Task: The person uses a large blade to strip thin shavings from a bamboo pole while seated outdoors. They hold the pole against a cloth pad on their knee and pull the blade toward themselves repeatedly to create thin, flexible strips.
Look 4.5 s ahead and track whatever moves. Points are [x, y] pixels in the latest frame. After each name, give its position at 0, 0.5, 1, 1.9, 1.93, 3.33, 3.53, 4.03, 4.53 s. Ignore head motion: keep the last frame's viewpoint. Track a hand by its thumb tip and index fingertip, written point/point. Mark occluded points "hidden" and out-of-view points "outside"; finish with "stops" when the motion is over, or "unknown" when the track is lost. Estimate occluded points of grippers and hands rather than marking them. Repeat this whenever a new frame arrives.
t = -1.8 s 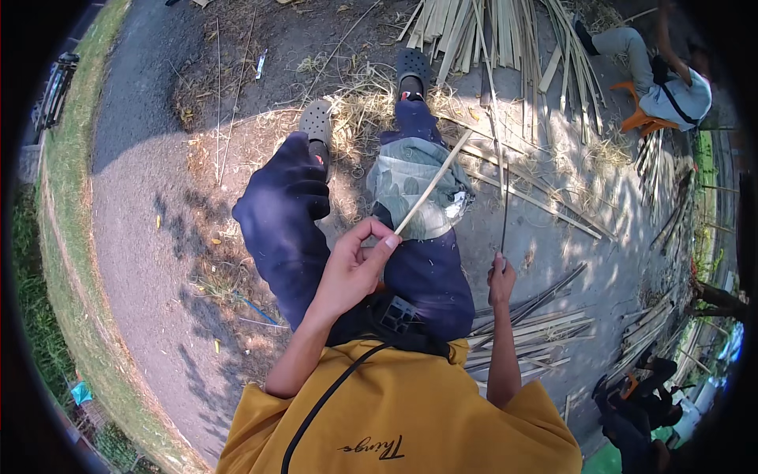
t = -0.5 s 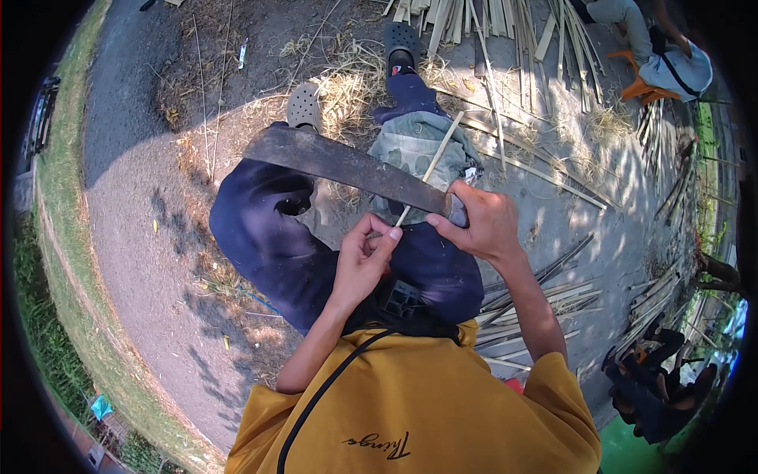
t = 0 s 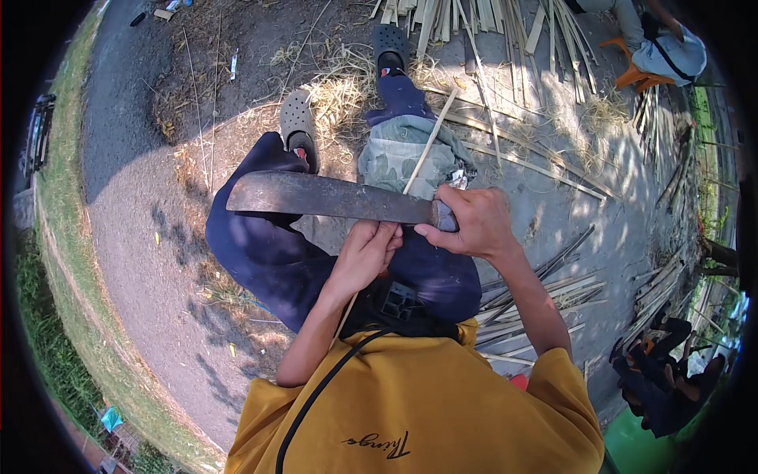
machete: [341, 199] [342, 192] [342, 184] [342, 178] [345, 172] [348, 159] [344, 161] [353, 151] [369, 143]
thin bamboo strip: [392, 223] [395, 221] [395, 218] [384, 242] [382, 246] [370, 270] [372, 266] [361, 291] [366, 255]
left hand: [393, 211]/[398, 232] [397, 208]/[397, 240] [397, 216]/[407, 242] [385, 247]/[392, 271] [385, 249]/[392, 273] [374, 270]/[374, 288] [375, 272]/[373, 290] [365, 290]/[363, 307] [368, 256]/[375, 264]
right hand: [416, 228]/[442, 200] [413, 225]/[448, 203] [415, 220]/[442, 195] [414, 215]/[438, 193] [415, 214]/[438, 192] [415, 208]/[435, 193] [413, 208]/[433, 194] [416, 203]/[440, 192] [426, 211]/[443, 200]

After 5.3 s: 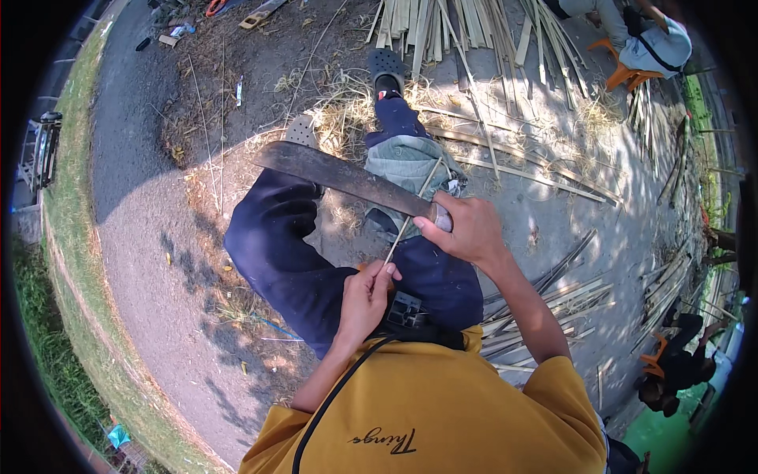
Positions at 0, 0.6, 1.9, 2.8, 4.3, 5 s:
machete: [353, 180] [349, 183] [358, 173] [365, 156] [343, 197] [345, 196]
thin bamboo strip: [386, 263] [375, 273] [372, 286] [366, 295] [383, 265] [376, 274]
left hand: [392, 262]/[396, 275] [376, 273]/[378, 281] [374, 286]/[375, 298] [369, 296]/[371, 308] [384, 268]/[390, 278] [376, 276]/[377, 280]

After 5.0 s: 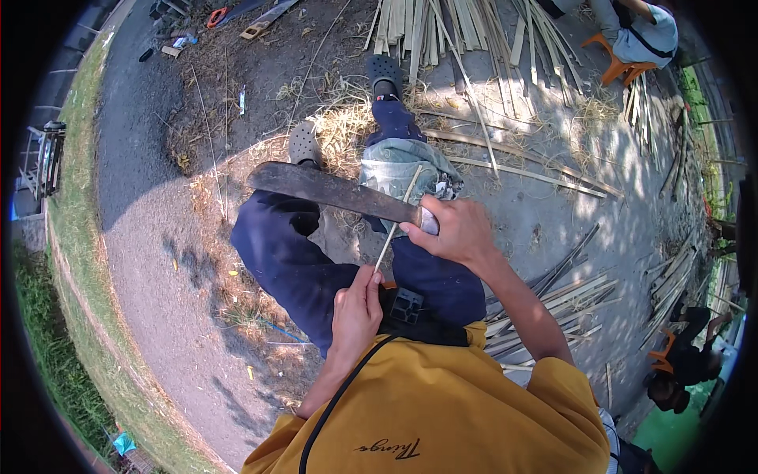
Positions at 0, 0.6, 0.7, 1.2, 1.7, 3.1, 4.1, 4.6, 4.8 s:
machete: [343, 194] [345, 182] [353, 168] [343, 182] [364, 161] [467, 210] [469, 226] [473, 262] [473, 262]
thin bamboo strip: [375, 270] [375, 270] [378, 278] [376, 270] [359, 300] [318, 266] stops
left hand: [375, 271]/[376, 276] [376, 270]/[377, 274] [377, 277]/[377, 280] [374, 275]/[376, 280] [359, 300]/[362, 300] [323, 262]/[328, 255] [315, 271]/[320, 264] [315, 265]/[320, 259] [317, 261]/[322, 255]
right hand: [405, 226]/[428, 211] [406, 219]/[429, 206] [409, 216]/[431, 204] [410, 214]/[430, 206] [415, 206]/[435, 199] [464, 235]/[476, 239] [416, 176]/[413, 165] [493, 161]/[491, 149] [517, 161]/[512, 148]

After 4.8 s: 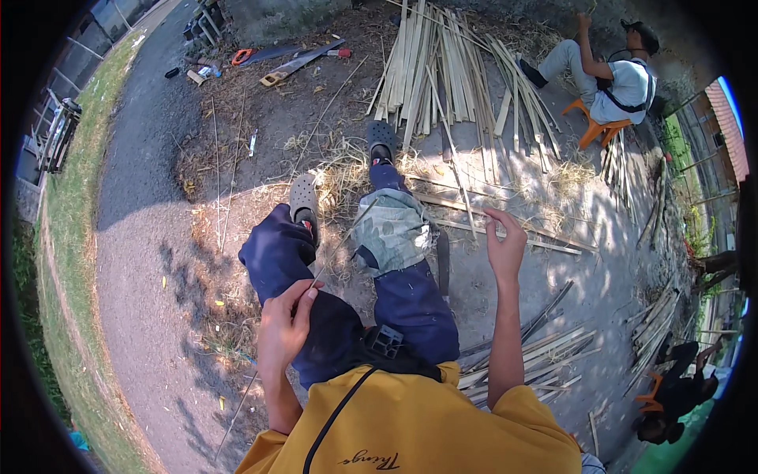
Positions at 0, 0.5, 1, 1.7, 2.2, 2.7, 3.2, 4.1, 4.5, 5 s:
machete: [444, 261] [444, 261] [444, 261] [444, 261] [444, 261] [444, 261] [444, 261] [444, 271] [445, 272] [465, 264]
thin bamboo strip: [310, 288] [321, 295] [313, 297] [307, 303] [307, 314] [331, 301] [355, 298] [362, 281] stops
left hand: [313, 287]/[317, 283] [338, 287]/[335, 285] [339, 283]/[334, 280] [338, 292]/[333, 288] [340, 306]/[335, 302] [366, 294]/[360, 281] [391, 284]/[387, 285] [383, 262]/[378, 266] [382, 263]/[375, 265] [388, 263]/[382, 267]
right hand: [491, 219]/[487, 207] [425, 239]/[428, 216] [430, 246]/[441, 234] [424, 266]/[432, 260] [426, 276]/[426, 282] [428, 257]/[429, 261] [432, 262]/[435, 259] [437, 311]/[456, 306] [436, 309]/[455, 302] [463, 292]/[459, 306]

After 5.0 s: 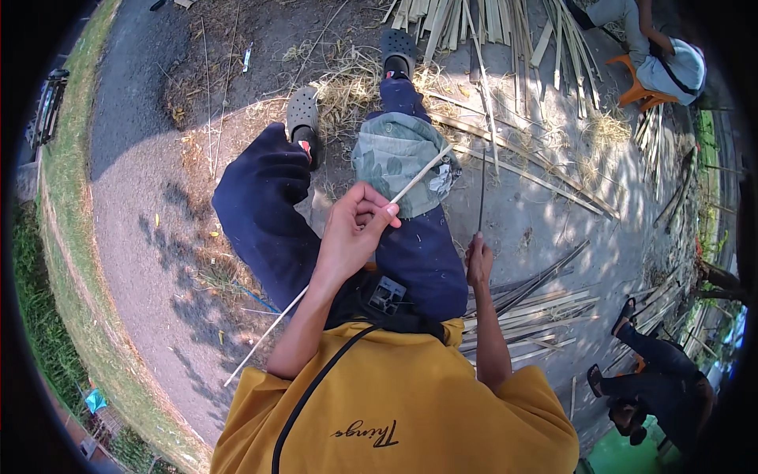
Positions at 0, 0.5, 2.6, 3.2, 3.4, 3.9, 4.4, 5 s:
machete: [482, 201] [440, 99] [347, 147] [347, 149] [348, 146] [349, 148] [356, 139] [354, 145]
thin bamboo strip: [365, 230] [378, 212] [395, 205] [393, 204] [392, 207] [393, 209] [387, 220] [386, 222]
left hand: [395, 203]/[387, 207] [399, 196]/[388, 202] [395, 204]/[391, 212] [393, 206]/[387, 215] [392, 210]/[386, 219] [395, 209]/[386, 219] [387, 220]/[380, 228] [383, 225]/[376, 233]
right hand: [475, 230]/[469, 244] [463, 201]/[466, 193] [401, 209]/[427, 195] [400, 208]/[424, 193] [400, 205]/[426, 190] [405, 207]/[428, 194] [411, 200]/[433, 188] [409, 201]/[433, 193]

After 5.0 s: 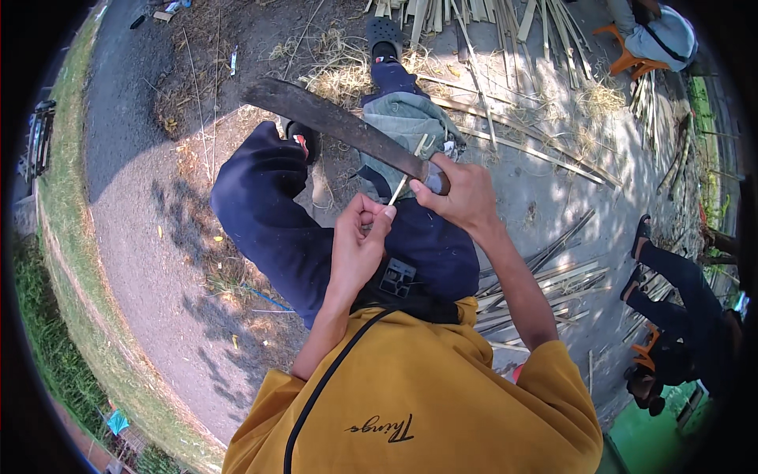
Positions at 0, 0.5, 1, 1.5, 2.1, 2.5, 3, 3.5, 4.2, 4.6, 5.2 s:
machete: [352, 129] [362, 112] [370, 105] [345, 133] [346, 135] [359, 120] [357, 125] [355, 127] [348, 132] [349, 132] [352, 122]
thin bamboo strip: [391, 204] [388, 214] [384, 218] [395, 195] [404, 185] [399, 197] [405, 185] [385, 211] [405, 182] [406, 181] [399, 195]
left hand: [388, 207]/[382, 215] [389, 216]/[382, 224] [383, 220]/[376, 227] [395, 194]/[387, 200] [404, 185]/[397, 192] [398, 196]/[390, 205] [408, 187]/[403, 188] [405, 184]/[401, 189] [405, 180]/[401, 184] [407, 177]/[404, 183] [396, 194]/[394, 202]

